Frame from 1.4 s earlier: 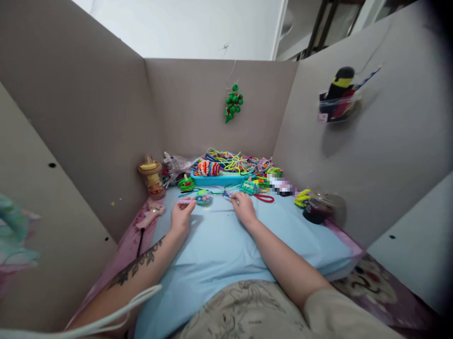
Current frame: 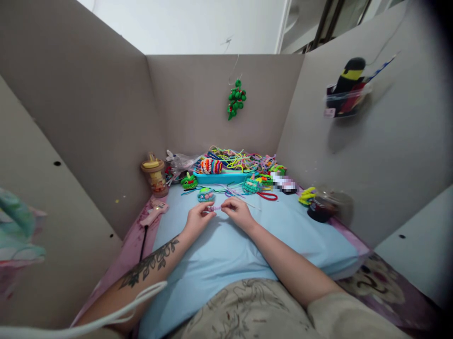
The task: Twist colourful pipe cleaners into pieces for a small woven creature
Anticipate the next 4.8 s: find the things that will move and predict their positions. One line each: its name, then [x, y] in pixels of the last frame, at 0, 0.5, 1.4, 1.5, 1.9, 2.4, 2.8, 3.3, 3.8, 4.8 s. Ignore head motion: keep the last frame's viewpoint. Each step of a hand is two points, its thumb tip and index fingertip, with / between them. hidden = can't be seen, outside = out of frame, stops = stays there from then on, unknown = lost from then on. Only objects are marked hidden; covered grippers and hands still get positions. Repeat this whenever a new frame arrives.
left hand: [215, 213]/[214, 203] [215, 210]/[214, 208] [216, 213]/[215, 209] [216, 213]/[216, 210] [217, 212]/[217, 212] [215, 212]/[216, 208] [216, 213]/[217, 211] [216, 214]/[216, 209] [215, 216]/[216, 211] [217, 210]/[218, 212]

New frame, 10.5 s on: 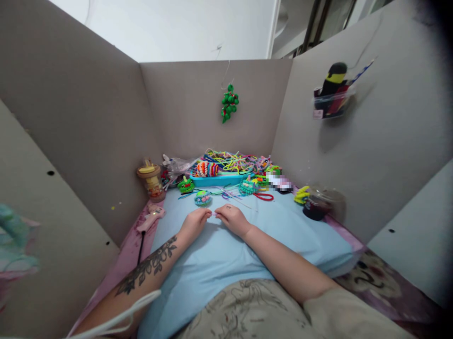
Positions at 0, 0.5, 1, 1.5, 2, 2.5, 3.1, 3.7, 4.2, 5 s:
small purple pipe cleaner piece: [213, 214] [213, 211] [214, 212] [212, 209] [211, 209] [211, 211] hidden hidden [215, 197] [208, 204]
blue, green and pink woven creature: [202, 199] [202, 199] [202, 199] [202, 199] [202, 199] [202, 199] [200, 199] [211, 207] [203, 201] [203, 201]
left hand: [209, 215]/[212, 214] [210, 216]/[211, 210] [209, 212]/[210, 213] [210, 213]/[209, 208] [206, 210]/[207, 206] [207, 213]/[209, 213] [194, 210]/[195, 205] [204, 208]/[200, 202] [197, 204]/[197, 197] [201, 207]/[199, 198]
right hand: [217, 216]/[214, 214] [218, 215]/[215, 211] [221, 212]/[216, 211] [218, 212]/[214, 209] [220, 208]/[216, 207] [215, 214]/[213, 213] [201, 196]/[204, 198] [218, 199]/[217, 198] [216, 199]/[216, 200] [210, 207]/[209, 205]

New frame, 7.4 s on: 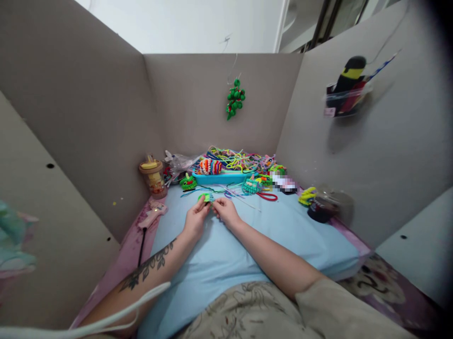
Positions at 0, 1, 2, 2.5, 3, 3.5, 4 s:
left hand: [210, 207]/[206, 196] [207, 210]/[207, 197] [209, 211]/[208, 197] [196, 202]/[194, 201] [197, 203]/[192, 200] [203, 204]/[197, 196] [199, 202]/[197, 195]
right hand: [213, 203]/[213, 206] [214, 204]/[216, 208] [218, 203]/[215, 207] [207, 213]/[210, 202] [214, 204]/[213, 203] [216, 200]/[217, 199] [212, 205]/[215, 203]

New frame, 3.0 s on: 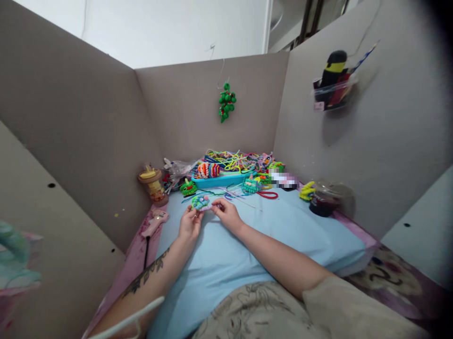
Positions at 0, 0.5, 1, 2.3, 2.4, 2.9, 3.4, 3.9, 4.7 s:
blue, green and pink woven creature: [200, 202] [204, 202] [203, 203] [206, 206] [206, 207] [202, 207] [201, 207] [205, 206] [207, 215]
left hand: [197, 208]/[192, 206] [203, 209]/[197, 201] [199, 207]/[196, 200] [216, 219]/[201, 198] [215, 217]/[201, 199] [211, 213]/[200, 199] [209, 213]/[199, 199] [212, 214]/[201, 200] [205, 208]/[207, 201]
right hand: [213, 207]/[212, 206] [215, 204]/[216, 203] [212, 209]/[215, 207] [215, 209]/[218, 205] [215, 209]/[217, 206] [214, 210]/[213, 206] [208, 217]/[208, 209] [214, 206]/[217, 205] [213, 217]/[215, 215]

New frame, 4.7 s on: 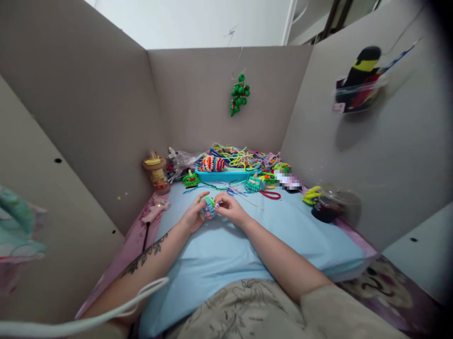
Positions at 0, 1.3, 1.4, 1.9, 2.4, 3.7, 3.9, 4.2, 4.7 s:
left hand: [207, 200]/[209, 193] [212, 205]/[210, 193] [212, 206]/[209, 193] [214, 209]/[213, 195] [215, 209]/[213, 196] [220, 215]/[216, 198] [213, 206]/[211, 194] [211, 204]/[209, 194] [199, 195]/[204, 194]

